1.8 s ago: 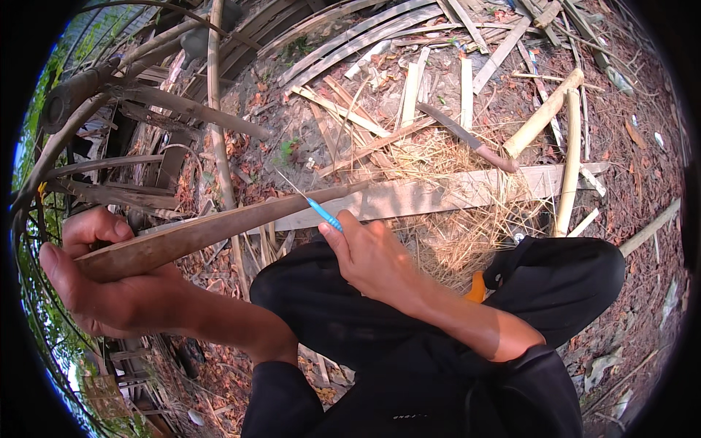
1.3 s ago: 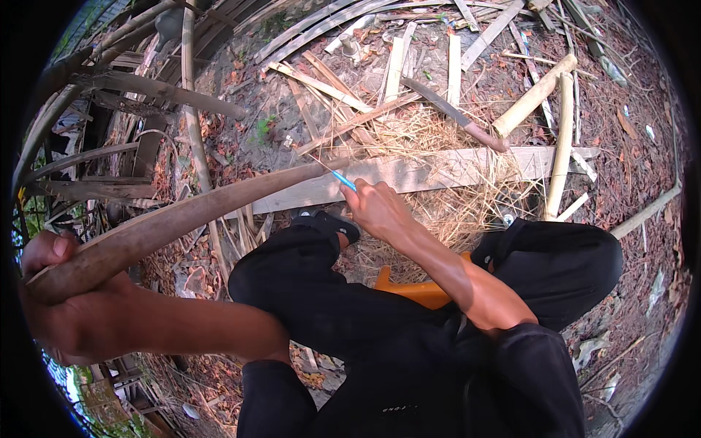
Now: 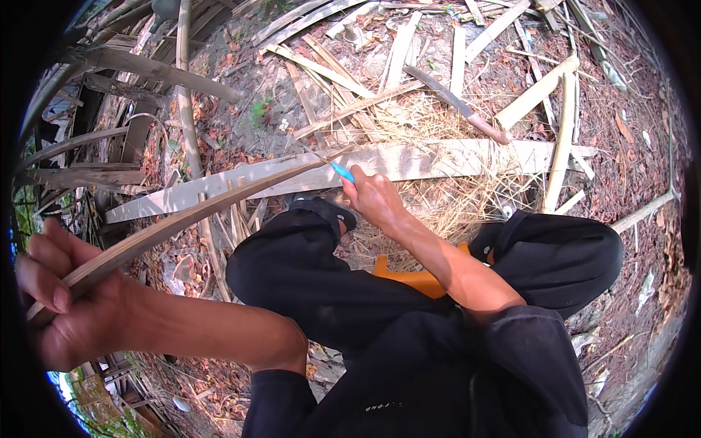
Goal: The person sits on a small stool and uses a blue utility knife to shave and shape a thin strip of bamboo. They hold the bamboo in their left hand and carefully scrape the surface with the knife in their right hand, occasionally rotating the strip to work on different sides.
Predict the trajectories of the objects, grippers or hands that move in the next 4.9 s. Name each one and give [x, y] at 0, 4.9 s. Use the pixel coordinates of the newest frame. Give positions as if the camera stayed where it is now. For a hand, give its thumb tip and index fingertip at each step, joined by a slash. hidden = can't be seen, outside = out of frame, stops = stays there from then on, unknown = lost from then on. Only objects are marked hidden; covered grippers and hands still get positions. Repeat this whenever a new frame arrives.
blue utility knife: [337, 169] [401, 202]
machete with wooden handle: [460, 107] [400, 138]
right hand: [343, 181]/[357, 177] [418, 172]/[435, 172]

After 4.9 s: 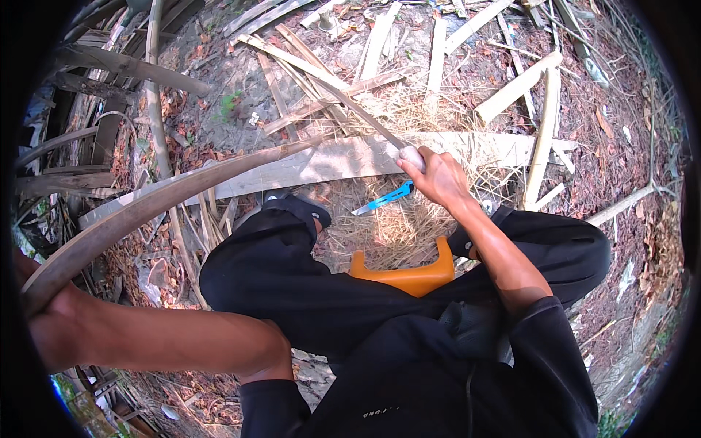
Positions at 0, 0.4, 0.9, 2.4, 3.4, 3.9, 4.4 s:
thin bamboo strip: hidden hidden [170, 216] [114, 298] [90, 400] hidden [123, 278]
blue utility knife: [383, 199] [379, 202] [377, 201] [186, 270] [261, 264] [308, 230] [257, 215]
machete with wooden handle: [383, 131] [421, 123] stops
right hand: [402, 168]/[420, 167] [402, 196]/[398, 189] [389, 199]/[387, 193] [222, 335]/[225, 302] [323, 395]/[332, 366] [350, 275]/[366, 264] [279, 273]/[312, 263]

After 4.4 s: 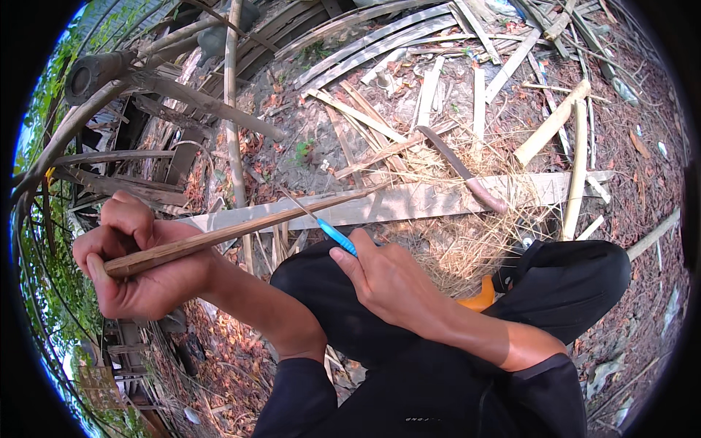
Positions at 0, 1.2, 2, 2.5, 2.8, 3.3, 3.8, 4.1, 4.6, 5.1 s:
thin bamboo strip: [257, 224] [332, 230] [336, 221] [336, 222] [332, 221] [333, 221] [329, 228] [335, 226] [350, 215] [313, 267]
blue utility knife: [326, 228] [349, 239] [341, 265] [415, 229] [336, 271] [414, 226] [336, 276] [345, 278] [362, 234] [322, 322]
left hand: [90, 264]/[115, 246] [265, 232]/[290, 241] [279, 305]/[290, 257] [298, 274]/[292, 255] [314, 273]/[278, 262] [311, 279]/[279, 259] [309, 277]/[284, 258] [318, 279]/[287, 257] [333, 275]/[285, 259] [220, 354]/[238, 328]
right hand: [337, 257]/[359, 258] [357, 272]/[379, 274] [363, 292]/[388, 293] [422, 253]/[433, 259] [359, 302]/[387, 303] [424, 248]/[437, 254] [361, 305]/[392, 305] [386, 282]/[407, 282] [373, 259]/[397, 265] [346, 347]/[378, 338]

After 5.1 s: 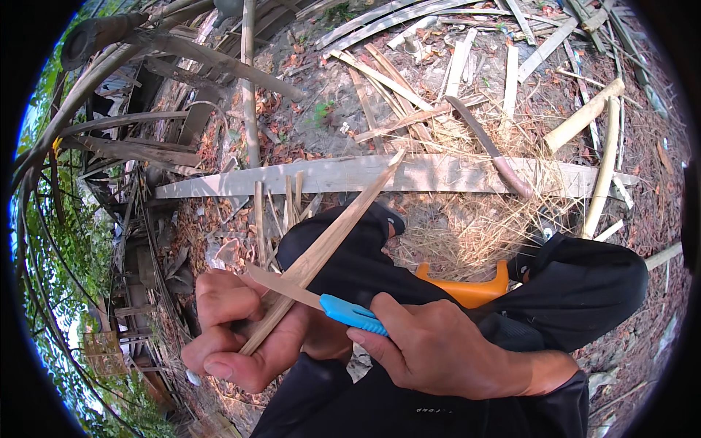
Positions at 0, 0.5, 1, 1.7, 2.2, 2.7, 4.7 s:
thin bamboo strip: [326, 245] [298, 231] [290, 238] [300, 250] [293, 240] [277, 234] hidden
blue utility knife: [332, 307] [436, 196] [360, 230] [343, 266] [365, 219] [423, 199] [391, 192]
left hand: [206, 352]/[231, 316] [113, 341]/[155, 336] [79, 291]/[137, 313] [115, 381]/[165, 372] [100, 351]/[144, 352] [88, 326]/[127, 332] unknown
right hand: [357, 338]/[393, 329] [443, 213]/[455, 220] [383, 270]/[403, 261] [365, 288]/[387, 279] [383, 239]/[403, 243] [434, 215]/[447, 222] [393, 201]/[405, 205]

